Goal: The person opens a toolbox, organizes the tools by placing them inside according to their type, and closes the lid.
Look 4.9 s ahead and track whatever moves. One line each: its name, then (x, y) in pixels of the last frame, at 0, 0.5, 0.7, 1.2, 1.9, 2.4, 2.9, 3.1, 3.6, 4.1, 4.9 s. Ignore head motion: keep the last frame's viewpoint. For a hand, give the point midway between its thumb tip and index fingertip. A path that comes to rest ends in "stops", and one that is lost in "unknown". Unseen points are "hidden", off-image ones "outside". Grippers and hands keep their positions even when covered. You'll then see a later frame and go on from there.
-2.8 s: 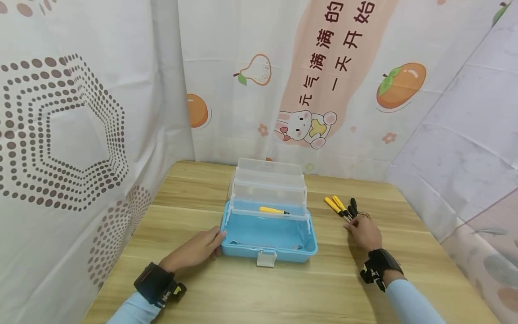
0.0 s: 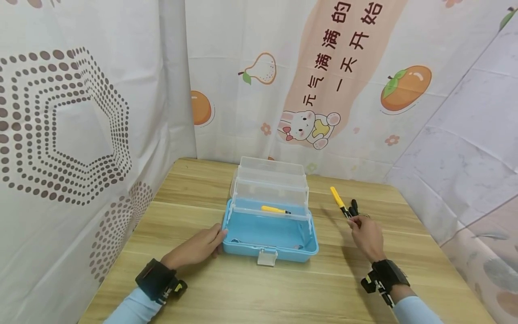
yellow-handled screwdriver: (340, 202) (340, 202) (339, 202) (339, 200) (336, 198) (333, 198) (333, 197) (331, 197) (329, 197) (328, 197) (324, 197)
right hand: (356, 223) (355, 223) (355, 223) (354, 221) (351, 220) (349, 219) (348, 219) (347, 219) (346, 219) (345, 219) (342, 219)

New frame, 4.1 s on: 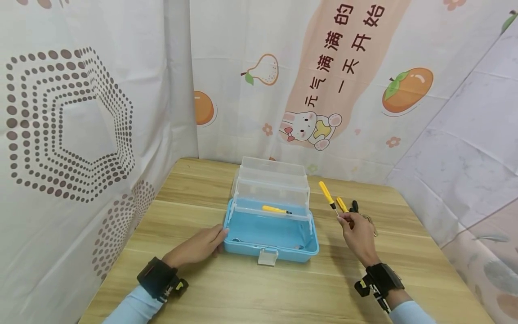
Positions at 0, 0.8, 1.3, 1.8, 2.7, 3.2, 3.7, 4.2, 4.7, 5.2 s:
yellow-handled screwdriver: (329, 198) (325, 197) (322, 198) (317, 197) (308, 197) (302, 198) (297, 201) (290, 206) (285, 206) (282, 207)
right hand: (345, 219) (343, 220) (340, 219) (336, 217) (330, 216) (326, 215) (322, 215) (317, 214) stops

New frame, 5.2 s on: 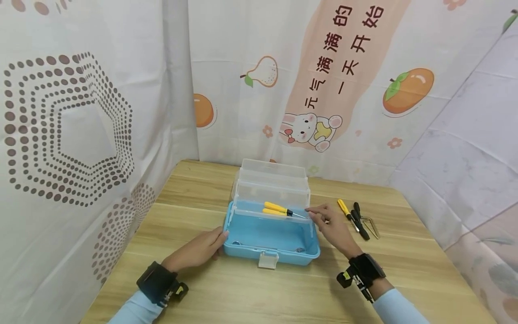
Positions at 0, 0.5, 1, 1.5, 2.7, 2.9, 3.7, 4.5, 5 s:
yellow-handled screwdriver: (346, 212) (346, 212) (342, 213) (344, 217) (341, 204) (340, 204) (335, 203) (332, 204) (330, 204)
right hand: (316, 214) (363, 231) (361, 232) (367, 235) (363, 225) (362, 224) (357, 222) (355, 223) (353, 224)

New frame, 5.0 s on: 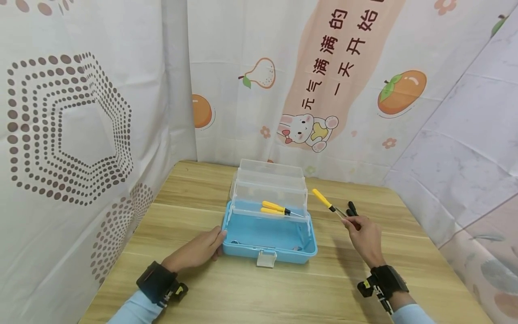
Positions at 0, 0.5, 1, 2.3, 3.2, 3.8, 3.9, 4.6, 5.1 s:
yellow-handled screwdriver: (327, 202) (326, 203) (323, 204) (322, 203) (311, 201) (302, 201) (300, 201) (285, 205) (281, 206)
right hand: (350, 223) (349, 223) (347, 224) (346, 222) (336, 219) (328, 217) (326, 216) (314, 214) (309, 214)

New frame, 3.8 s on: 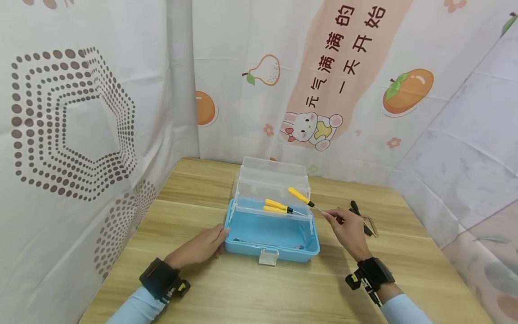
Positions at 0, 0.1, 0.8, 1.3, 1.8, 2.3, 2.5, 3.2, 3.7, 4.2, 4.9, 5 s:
yellow-handled screwdriver: (305, 200) (303, 200) (288, 203) (284, 205) (291, 199) stops
black-handled screwdriver: (360, 224) (360, 224) (360, 224) (360, 224) (360, 224) (360, 224) (366, 214) (362, 202) (361, 194) (355, 188) (346, 181) (345, 180)
right hand: (331, 216) (329, 216) (317, 213) (312, 213) (326, 210) (371, 231) (372, 233) (371, 228) (367, 219) (362, 214) (356, 209) (355, 208)

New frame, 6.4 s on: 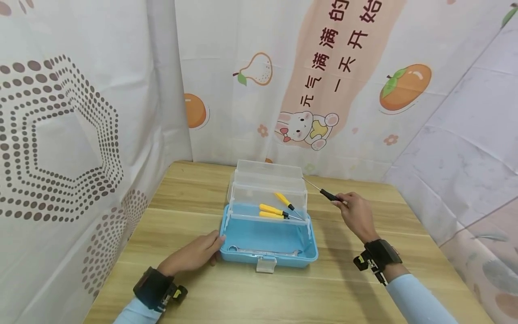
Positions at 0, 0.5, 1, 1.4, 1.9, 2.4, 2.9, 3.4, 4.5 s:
black-handled screwdriver: (324, 192) (320, 191) (315, 188) (312, 186) (308, 185) (302, 182) (298, 182) (293, 183) (282, 186)
right hand: (340, 202) (337, 200) (331, 197) (329, 196) (324, 194) (318, 191) (315, 189) (311, 189) (331, 194)

